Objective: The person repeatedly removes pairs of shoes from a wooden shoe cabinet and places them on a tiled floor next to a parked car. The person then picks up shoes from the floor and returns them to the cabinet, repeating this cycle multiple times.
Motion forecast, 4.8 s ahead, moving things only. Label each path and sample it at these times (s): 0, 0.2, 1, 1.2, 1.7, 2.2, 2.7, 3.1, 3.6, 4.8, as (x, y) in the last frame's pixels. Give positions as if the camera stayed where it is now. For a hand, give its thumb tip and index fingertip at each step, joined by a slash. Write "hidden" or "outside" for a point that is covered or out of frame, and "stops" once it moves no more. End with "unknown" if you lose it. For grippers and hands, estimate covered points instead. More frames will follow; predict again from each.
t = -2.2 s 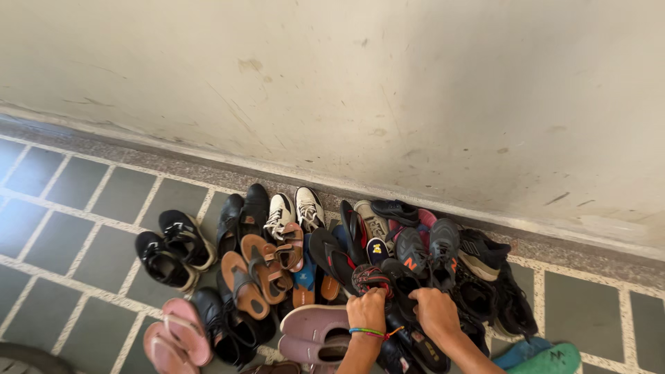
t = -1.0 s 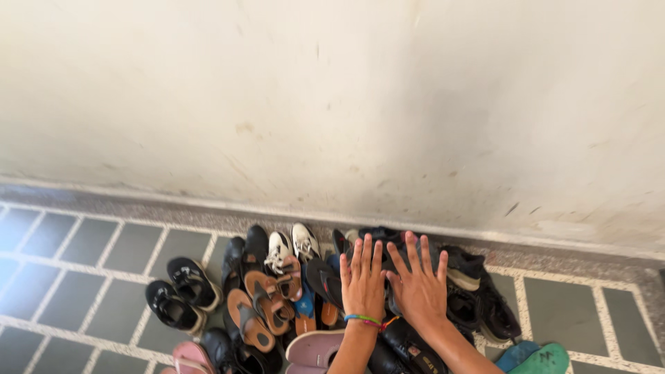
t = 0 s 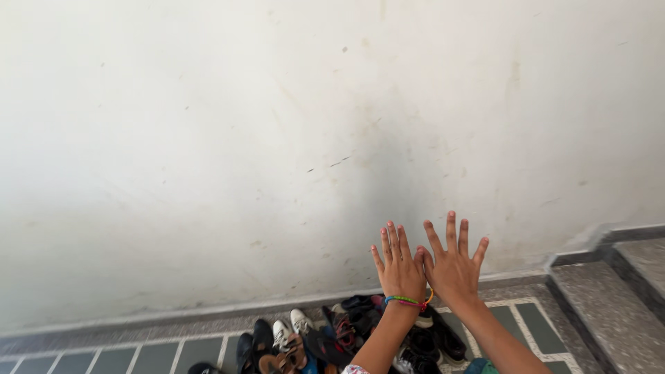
left hand: (420, 250)/(397, 226) (453, 258)/(425, 228) (651, 328)/(613, 273) outside outside outside outside outside outside outside
right hand: (421, 250)/(427, 222) (453, 260)/(466, 230) outside outside outside outside outside outside outside outside

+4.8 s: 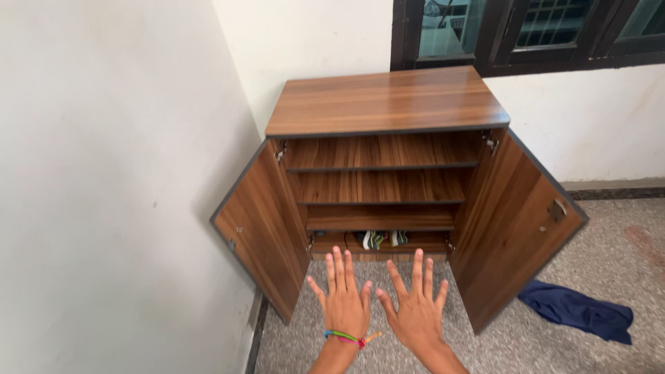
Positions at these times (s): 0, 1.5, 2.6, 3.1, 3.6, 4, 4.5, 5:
gray and lime sneaker: (372, 240) (372, 240) (372, 240) (372, 240) (352, 259) (356, 258) (351, 280) (363, 283)
left hand: (368, 281)/(344, 253) (355, 267)/(349, 246) (345, 304)/(339, 299) (347, 303)/(345, 303) (338, 307)/(337, 307) (332, 300)/(332, 299) (339, 297)/(340, 297) (349, 298)/(351, 299)
right hand: (379, 292)/(391, 259) (361, 262)/(373, 250) (362, 292)/(370, 284) (366, 261)/(376, 255) (347, 264)/(352, 260) (350, 260)/(353, 259) (358, 290)/(364, 284) (364, 299)/(370, 299)

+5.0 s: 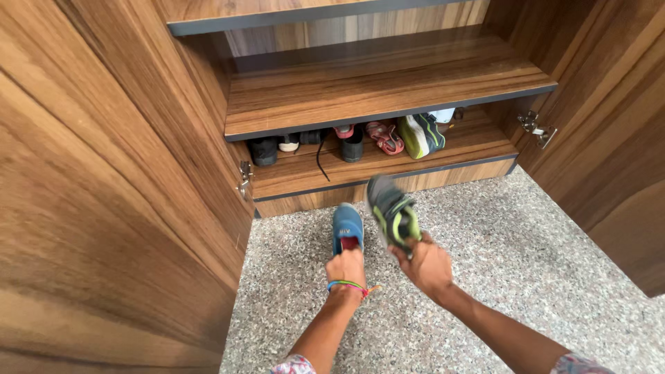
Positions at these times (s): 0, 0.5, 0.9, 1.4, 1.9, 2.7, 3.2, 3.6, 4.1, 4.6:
small blue slip-on shoe: (348, 229) (359, 235) (376, 253) (389, 266) (420, 264) (474, 259) (648, 373) outside hidden hidden
gray and lime sneaker: (394, 213) (406, 242) (412, 241) (415, 242) (416, 226) (525, 243) outside outside hidden hidden
left hand: (353, 260)/(355, 264) (364, 262)/(366, 265) (369, 242)/(363, 252) (370, 232)/(362, 242) (409, 235)/(371, 215) (508, 222)/(500, 192) outside outside unknown
right hand: (395, 254)/(407, 251) (406, 271)/(422, 266) (393, 284)/(388, 261) (403, 289)/(401, 268) (412, 251)/(413, 244) (530, 285)/(523, 271) outside outside unknown

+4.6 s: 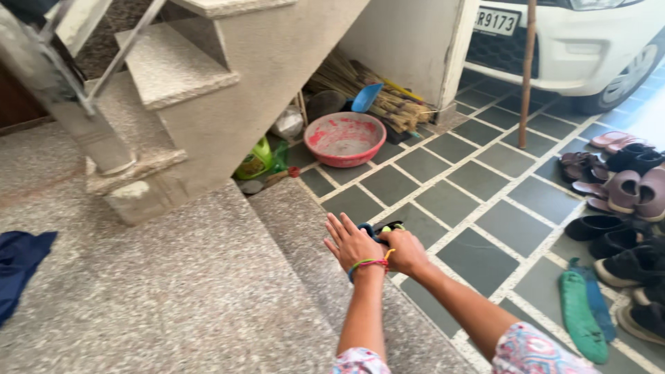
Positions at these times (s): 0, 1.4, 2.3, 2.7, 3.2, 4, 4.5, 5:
small blue slip-on shoe: (367, 231) (557, 157) outside outside outside outside outside outside
gray and lime sneaker: (390, 229) (648, 166) outside outside outside outside outside outside
left hand: (362, 230)/(340, 214) (579, 177)/(546, 157) (655, 288)/(623, 246) outside (657, 284)/(634, 258) outside outside outside
right hand: (379, 253)/(379, 243) (591, 206)/(598, 190) outside outside outside outside outside outside

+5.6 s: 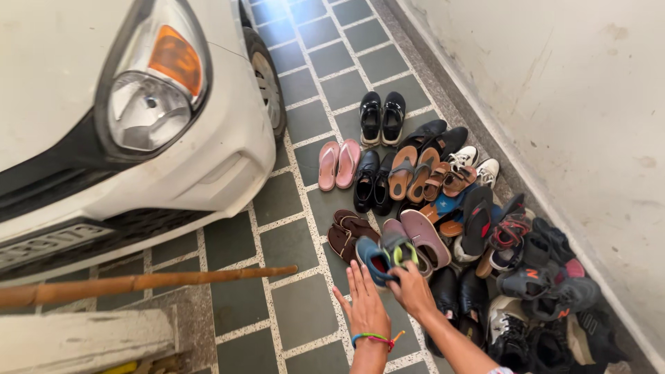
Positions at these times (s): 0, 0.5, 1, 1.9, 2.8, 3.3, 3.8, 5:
small blue slip-on shoe: (373, 260) (363, 239) hidden hidden hidden hidden hidden hidden
gray and lime sneaker: (399, 247) (383, 226) (383, 226) hidden hidden hidden hidden hidden
left hand: (371, 305)/(359, 265) (364, 292)/(359, 251) (392, 267)/(379, 233) (643, 261)/outside unknown
right hand: (389, 283)/(391, 273) (384, 267)/(384, 256) (405, 264)/(406, 231) outside unknown

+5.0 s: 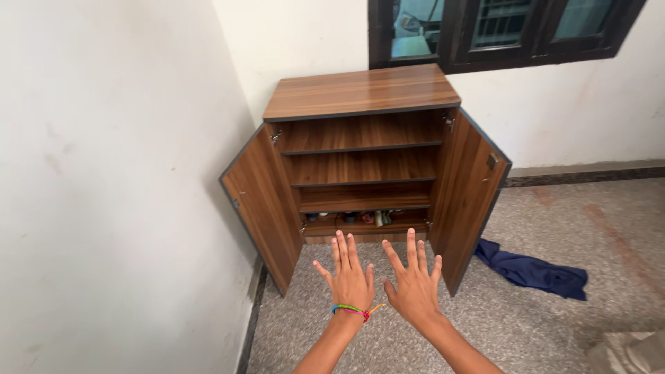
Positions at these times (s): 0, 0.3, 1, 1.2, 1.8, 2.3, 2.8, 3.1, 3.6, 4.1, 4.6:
gray and lime sneaker: (382, 218) (382, 218) (382, 218) (382, 218) (382, 218) (382, 218) (382, 218) (382, 218) (382, 218) (372, 224) (362, 237)
small pink sandal: (368, 218) (368, 218) (368, 218) (368, 218) (368, 218) (368, 218) (368, 218) (368, 218) (368, 218) (360, 224) (354, 242)
left hand: (370, 265)/(347, 237) (380, 239)/(361, 213) (381, 192)/(367, 169) (373, 185)/(359, 163) (348, 202)/(343, 184) (349, 244)/(347, 229) (354, 252)/(355, 239) (359, 252)/(355, 240) (368, 234)/(365, 224) (364, 237)/(362, 236) (348, 255)/(348, 254)
right hand: (386, 282)/(386, 239) (392, 254)/(394, 216) (393, 196)/(397, 166) (386, 191)/(389, 162) (364, 198)/(368, 176) (363, 243)/(364, 226) (364, 250)/(365, 237) (377, 237)/(383, 233) (373, 230)/(383, 224) (373, 233)/(379, 231) (368, 249)/(367, 246)

